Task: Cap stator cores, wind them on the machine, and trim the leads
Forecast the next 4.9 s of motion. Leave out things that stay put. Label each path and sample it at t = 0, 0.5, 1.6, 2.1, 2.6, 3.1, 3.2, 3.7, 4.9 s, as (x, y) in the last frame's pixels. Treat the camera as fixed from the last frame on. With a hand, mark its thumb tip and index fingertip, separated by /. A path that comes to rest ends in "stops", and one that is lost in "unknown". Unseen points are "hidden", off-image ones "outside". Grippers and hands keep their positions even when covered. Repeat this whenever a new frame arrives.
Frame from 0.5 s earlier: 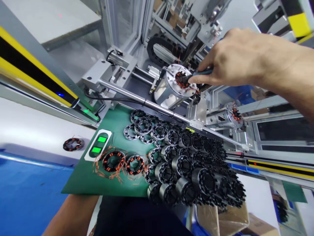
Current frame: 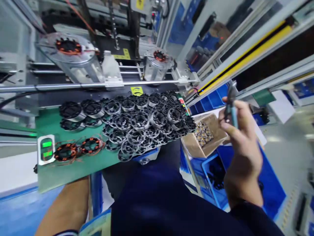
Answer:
blue-handled wire cutters: (231, 108) (201, 128) (188, 122) stops
copper-wound stator: (69, 47) (69, 47) (73, 49) outside (59, 187) (68, 163) (67, 168) (61, 168) (61, 168)
copper-wound stator: (160, 56) (160, 56) (157, 56) (143, 102) (116, 194) (87, 166) (84, 167) (82, 163) (82, 163)
right hand: (217, 125)/(221, 100) (194, 138)/(197, 118) (143, 51)/(150, 51) unknown

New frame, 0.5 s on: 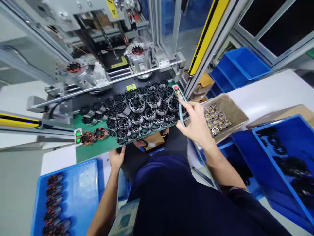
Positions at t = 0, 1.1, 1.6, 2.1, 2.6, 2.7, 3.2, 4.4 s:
blue-handled wire cutters: (182, 109) (169, 105) stops
copper-wound stator: (74, 68) (79, 69) (49, 41) (82, 159) (89, 146) (87, 148) (82, 147) (82, 147)
copper-wound stator: (138, 50) (136, 51) (123, 94) (102, 162) (94, 146) (90, 145) (87, 142) (87, 142)
left hand: (128, 146)/(123, 143) (93, 73)/(78, 71) (67, 52)/(52, 52) (93, 163)/(84, 166) (93, 151)/(91, 146) (90, 154)/(88, 146) (119, 131)/(114, 121) (108, 136)/(96, 134)
right hand: (180, 121)/(179, 99) (121, 51)/(129, 49) unknown

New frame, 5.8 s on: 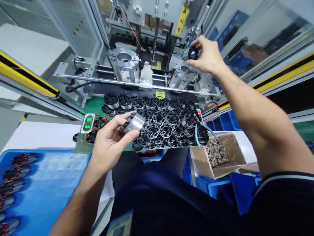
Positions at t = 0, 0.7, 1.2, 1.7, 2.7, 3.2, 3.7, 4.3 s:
unwound stator core with black caps: (194, 52) (189, 65) (186, 72) stops
unwound stator core with black caps: (133, 123) (116, 120) (110, 128) (128, 143) (126, 51) (125, 55) (124, 58) (124, 58)
left hand: (140, 132)/(129, 133) (110, 125)/(118, 110) (93, 133)/(119, 113) (117, 146)/(139, 120) (69, 137)/(71, 136) (72, 138)/(77, 136) (71, 137)/(75, 136) (71, 131)/(74, 135)

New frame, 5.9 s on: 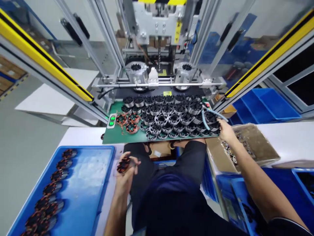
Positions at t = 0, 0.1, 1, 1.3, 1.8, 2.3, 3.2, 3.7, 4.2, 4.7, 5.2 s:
copper-wound stator: (124, 166) (132, 167) (154, 165) (155, 160) (148, 153) (157, 157) (161, 172) (166, 179) (159, 170) stops
left hand: (133, 163)/(129, 154) (143, 168)/(137, 154) (166, 178)/(158, 159) (166, 174)/(160, 158) (155, 152)/(149, 150) (160, 166)/(161, 154) (174, 185)/(169, 165) (175, 196)/(171, 157) (173, 176)/(163, 165) (172, 176)/(165, 163) (171, 173)/(167, 166)
right hand: (209, 123)/(211, 119) (209, 124)/(210, 119) (174, 179)/(169, 176) (175, 174)/(175, 175) (179, 177)/(177, 181) (167, 172)/(170, 173) (173, 174)/(175, 176) (170, 179)/(175, 176) (187, 177)/(188, 169) (173, 177)/(173, 174) (165, 183)/(167, 175)

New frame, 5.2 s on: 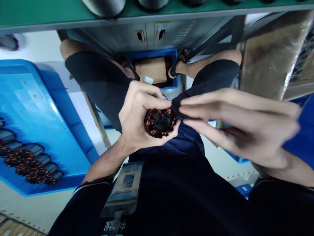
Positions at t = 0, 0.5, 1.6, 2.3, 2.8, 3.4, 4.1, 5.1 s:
copper-wound stator: (160, 122) (165, 124) (181, 124) (151, 118) (131, 115) (79, 117) outside outside
copper-wound stator: hidden hidden hidden hidden hidden hidden (152, 135) (126, 116)
left hand: (182, 121)/(174, 107) (172, 119)/(170, 112) (187, 139)/(185, 120) (195, 129)/(196, 130) (132, 108)/(147, 112) (58, 123)/(76, 105) outside (167, 142)/(142, 93)

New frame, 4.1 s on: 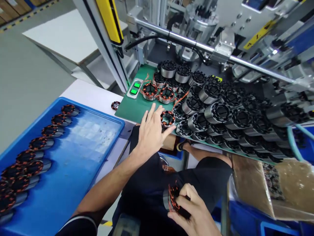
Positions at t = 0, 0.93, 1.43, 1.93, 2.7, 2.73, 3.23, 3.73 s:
copper-wound stator: (177, 199) (185, 178) (183, 171) (196, 178) (196, 184) (197, 184) (196, 184) (198, 181)
left hand: (173, 126)/(163, 109) (196, 207)/(191, 170) (198, 196)/(191, 167) (201, 196)/(201, 177) (216, 222)/(201, 183) (218, 224)/(201, 183) (213, 223)/(197, 174) (204, 199)/(204, 182)
right hand: (170, 209)/(176, 210) (210, 196)/(211, 169) (210, 210)/(202, 207) (248, 215)/(211, 195) (202, 216)/(201, 187) (202, 216)/(201, 187) (210, 195)/(208, 189) (207, 201)/(217, 170)

